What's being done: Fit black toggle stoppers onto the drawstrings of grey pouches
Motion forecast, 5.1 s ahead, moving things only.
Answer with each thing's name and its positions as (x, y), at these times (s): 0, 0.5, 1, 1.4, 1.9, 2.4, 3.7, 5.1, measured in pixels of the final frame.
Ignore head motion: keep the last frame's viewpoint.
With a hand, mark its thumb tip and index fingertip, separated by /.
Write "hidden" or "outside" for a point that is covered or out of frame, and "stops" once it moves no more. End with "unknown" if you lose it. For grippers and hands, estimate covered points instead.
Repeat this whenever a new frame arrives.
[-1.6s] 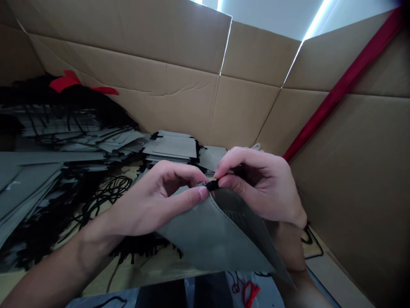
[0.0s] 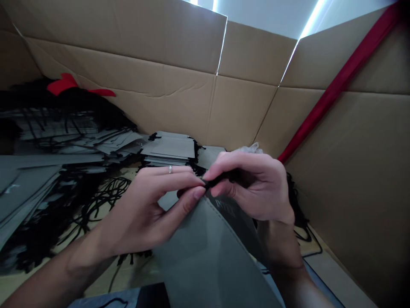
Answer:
grey drawstring pouch: (205, 252) (211, 238) (208, 225) (208, 242) (209, 252) (214, 250) (199, 245) (197, 232)
grey drawstring pouch: (242, 227) (243, 187) (245, 222) (246, 235) (247, 239) (241, 235) (242, 226) (244, 226)
left hand: (203, 194)/(208, 202) (201, 183)/(204, 170) (195, 186)/(203, 181) (192, 192)/(203, 194) (191, 199)/(195, 200) (199, 193)/(195, 191) (210, 185)/(211, 185) (210, 193)/(210, 194)
right hand: (200, 199)/(207, 187) (203, 183)/(210, 178) (212, 184)/(209, 185) (209, 191)/(208, 190) (207, 191)/(203, 194) (210, 187)/(212, 187) (216, 179)/(217, 172) (222, 180)/(215, 183)

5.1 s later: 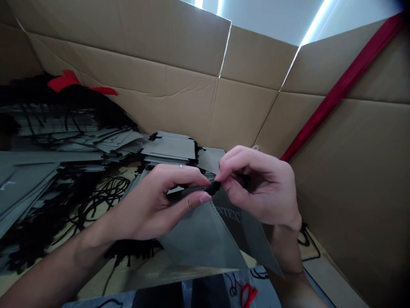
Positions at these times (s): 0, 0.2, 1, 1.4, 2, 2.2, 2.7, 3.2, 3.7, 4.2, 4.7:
grey drawstring pouch: (199, 235) (195, 238) (195, 252) (199, 241) (199, 261) (198, 240) (209, 235) (220, 241) (206, 240) (199, 256) (192, 262)
grey drawstring pouch: (247, 229) (247, 228) (249, 229) (254, 228) (246, 228) (248, 216) (241, 209) (240, 213) (246, 216) (242, 219) (224, 203)
left hand: (212, 195)/(212, 197) (207, 198)/(213, 194) (205, 208)/(207, 220) (208, 199)/(207, 209) (205, 201)/(195, 220) (204, 188)/(198, 209) (210, 189)/(207, 200) (208, 191)/(206, 203) (207, 187)/(193, 207) (208, 190)/(197, 215) (206, 175)/(202, 200)
right hand: (224, 183)/(218, 185) (224, 183)/(220, 186) (208, 229)/(218, 202) (199, 223)/(210, 201) (205, 216)/(214, 197) (212, 194)/(215, 174) (209, 177)/(214, 181) (210, 174)/(213, 187) (210, 177)/(219, 180) (214, 175)/(220, 174) (232, 168)/(219, 161)

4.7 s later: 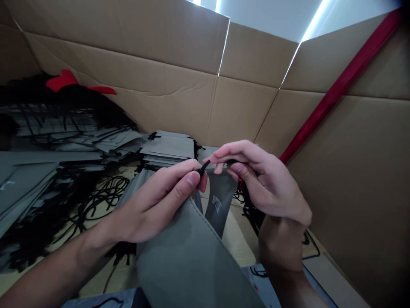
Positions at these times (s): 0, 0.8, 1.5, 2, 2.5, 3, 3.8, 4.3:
grey drawstring pouch: (186, 261) (185, 257) (189, 262) (174, 261) stops
grey drawstring pouch: (219, 202) (218, 219) (217, 197) (212, 202) (214, 202) (214, 203) (213, 207) (212, 210)
left hand: (201, 174)/(198, 198) (210, 191)/(210, 201) (200, 170)/(184, 198) (200, 170)/(182, 205) (200, 172)/(182, 205) (197, 171)/(184, 206) (197, 173)/(181, 211) (198, 170)/(182, 209)
right hand: (228, 167)/(215, 159) (209, 195)/(216, 178) (212, 172)/(214, 173) (210, 171)/(208, 175) (208, 175)/(209, 176) (206, 177)/(210, 177) (205, 181)/(196, 178) (211, 177)/(203, 176)

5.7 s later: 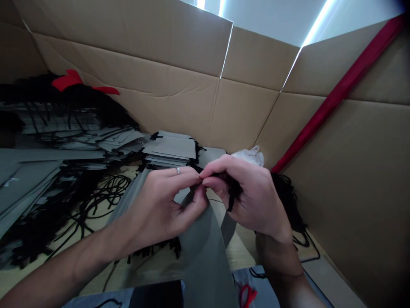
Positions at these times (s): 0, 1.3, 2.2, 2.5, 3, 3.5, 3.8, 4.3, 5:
grey drawstring pouch: (202, 248) (197, 261) (197, 256) (186, 256) (186, 253) (194, 250) (194, 249) (211, 205) (199, 182)
grey drawstring pouch: (228, 227) (248, 245) (247, 219) (238, 221) (231, 229) (238, 219) (247, 227) (268, 256) (211, 207)
left hand: (202, 185)/(205, 198) (208, 205)/(196, 226) (215, 174)/(201, 199) (215, 176)/(208, 192) (209, 180)/(205, 199) (212, 163)/(198, 189) (207, 155)/(193, 182) (204, 160)/(199, 157) (188, 147)/(185, 172)
right hand: (202, 181)/(201, 185) (220, 201)/(219, 193) (214, 172)/(218, 155) (209, 171)/(216, 170) (205, 173)/(213, 177) (211, 165)/(219, 161) (224, 179)/(233, 179) (224, 170)/(235, 181) (208, 166)/(195, 170)

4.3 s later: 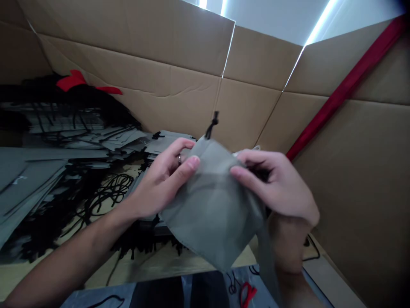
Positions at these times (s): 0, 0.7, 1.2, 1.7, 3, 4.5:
grey drawstring pouch: (211, 204) (201, 181) (195, 239) (197, 220) (182, 189) (183, 161)
grey drawstring pouch: (266, 252) (215, 206) (232, 242) (228, 230) (244, 214) (238, 198)
left hand: (205, 159)/(200, 157) (190, 147)/(187, 171) (209, 184)/(217, 173) (208, 171)/(207, 172) (176, 134)/(179, 140) (143, 165)/(164, 163)
right hand: (224, 169)/(236, 181) (209, 165)/(196, 169) (193, 186)/(202, 195) (191, 181)/(215, 187) (216, 174)/(221, 175) (228, 164)/(207, 168)

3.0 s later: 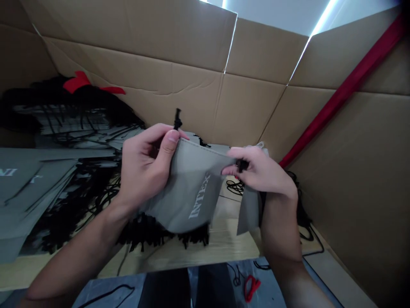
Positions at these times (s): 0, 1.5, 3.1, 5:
grey drawstring pouch: (189, 187) (187, 159) (165, 209) (165, 209)
grey drawstring pouch: (249, 210) (241, 195) (232, 213) (232, 213)
left hand: (182, 133)/(185, 139) (151, 163)/(170, 162) unknown
right hand: (221, 172)/(226, 172) (233, 162)/(212, 165) unknown

